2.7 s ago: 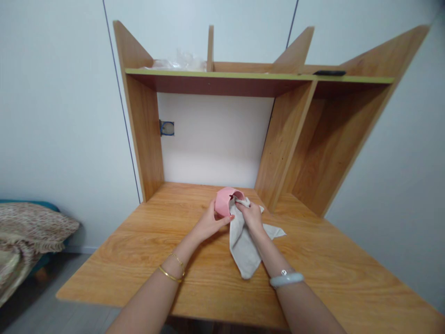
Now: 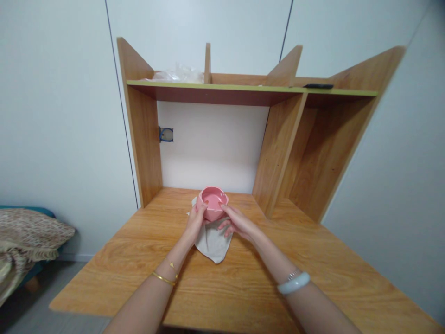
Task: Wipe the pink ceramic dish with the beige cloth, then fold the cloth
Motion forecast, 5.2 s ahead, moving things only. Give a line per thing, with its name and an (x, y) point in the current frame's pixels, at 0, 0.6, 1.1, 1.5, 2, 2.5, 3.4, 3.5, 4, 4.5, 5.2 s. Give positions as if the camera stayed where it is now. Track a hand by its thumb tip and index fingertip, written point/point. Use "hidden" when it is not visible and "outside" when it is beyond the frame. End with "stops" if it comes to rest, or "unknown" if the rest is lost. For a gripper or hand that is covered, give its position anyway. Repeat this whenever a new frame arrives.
pink ceramic dish: (213, 203) (242, 205) (256, 214) (257, 215) (259, 218) (263, 221) (255, 222) stops
beige cloth: (213, 238) (213, 238) (213, 238) (213, 238) (213, 238) (213, 238) (213, 238) (213, 238) (211, 227) (215, 211) (226, 192)
left hand: (208, 202)/(211, 202) (210, 208)/(211, 202) (206, 208)/(209, 202) (208, 211)/(212, 206) (208, 211)/(212, 206) (209, 212)/(213, 208) (204, 210)/(209, 208) (203, 208)/(208, 207) (197, 221)/(209, 214) (200, 220)/(205, 204) (230, 209)/(216, 200)
right hand: (219, 205)/(217, 211) (251, 205)/(249, 208) (264, 211)/(264, 217) (266, 214)/(265, 218) (269, 216)/(268, 219) (276, 215)/(274, 223) (267, 208)/(265, 212) (254, 211)/(252, 216) (216, 263)/(215, 254) (228, 203)/(226, 204) (231, 163)/(233, 164)

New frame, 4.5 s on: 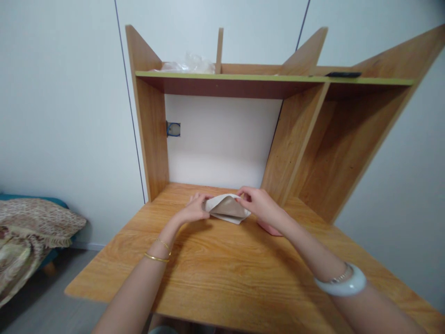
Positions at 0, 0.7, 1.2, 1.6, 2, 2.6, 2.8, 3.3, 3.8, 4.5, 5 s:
beige cloth: (227, 208) (241, 188) (232, 179) (234, 182) (234, 179) (220, 178) (219, 179) (218, 188) (216, 171) (219, 215) (218, 231)
left hand: (208, 216)/(213, 200) (240, 206)/(225, 197) (229, 206)/(221, 193) (211, 190)/(210, 189) (198, 161)/(197, 161) (193, 157)/(192, 155) (193, 158)/(191, 157) (190, 164)/(188, 163) (186, 153)/(185, 151) (181, 204)/(177, 202) (179, 228)/(181, 225)
right hand: (237, 200)/(235, 201) (242, 159)/(243, 160) (242, 145)/(244, 147) (248, 146)/(250, 146) (255, 149)/(258, 150) (252, 164)/(255, 163) (253, 167)/(255, 167) (250, 172)/(253, 173) (248, 159)/(251, 159) (261, 205)/(262, 209) (251, 221)/(250, 225)

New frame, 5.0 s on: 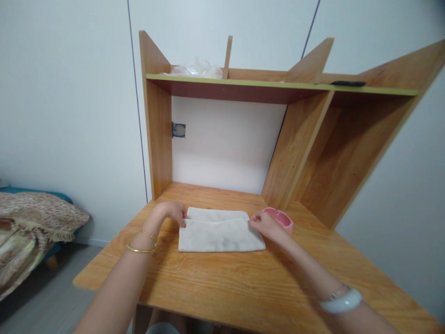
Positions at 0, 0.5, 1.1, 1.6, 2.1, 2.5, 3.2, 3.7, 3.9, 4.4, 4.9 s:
beige cloth: (220, 232) (219, 222) (218, 224) (219, 224) (220, 224) (222, 223) (200, 217) (203, 225) (201, 224) (257, 258) (303, 269)
left hand: (182, 227)/(184, 224) (188, 212)/(190, 211) (184, 206)/(184, 205) (191, 203)/(187, 216) (218, 228)/(221, 233) (211, 239)/(217, 241) (218, 271)/(221, 272) (204, 223)/(211, 227) (203, 204)/(208, 207) (202, 201)/(207, 203) (206, 211)/(208, 216)
right hand: (252, 223)/(251, 228) (245, 210)/(246, 210) (256, 225)/(257, 230) (255, 237)/(257, 243) unknown

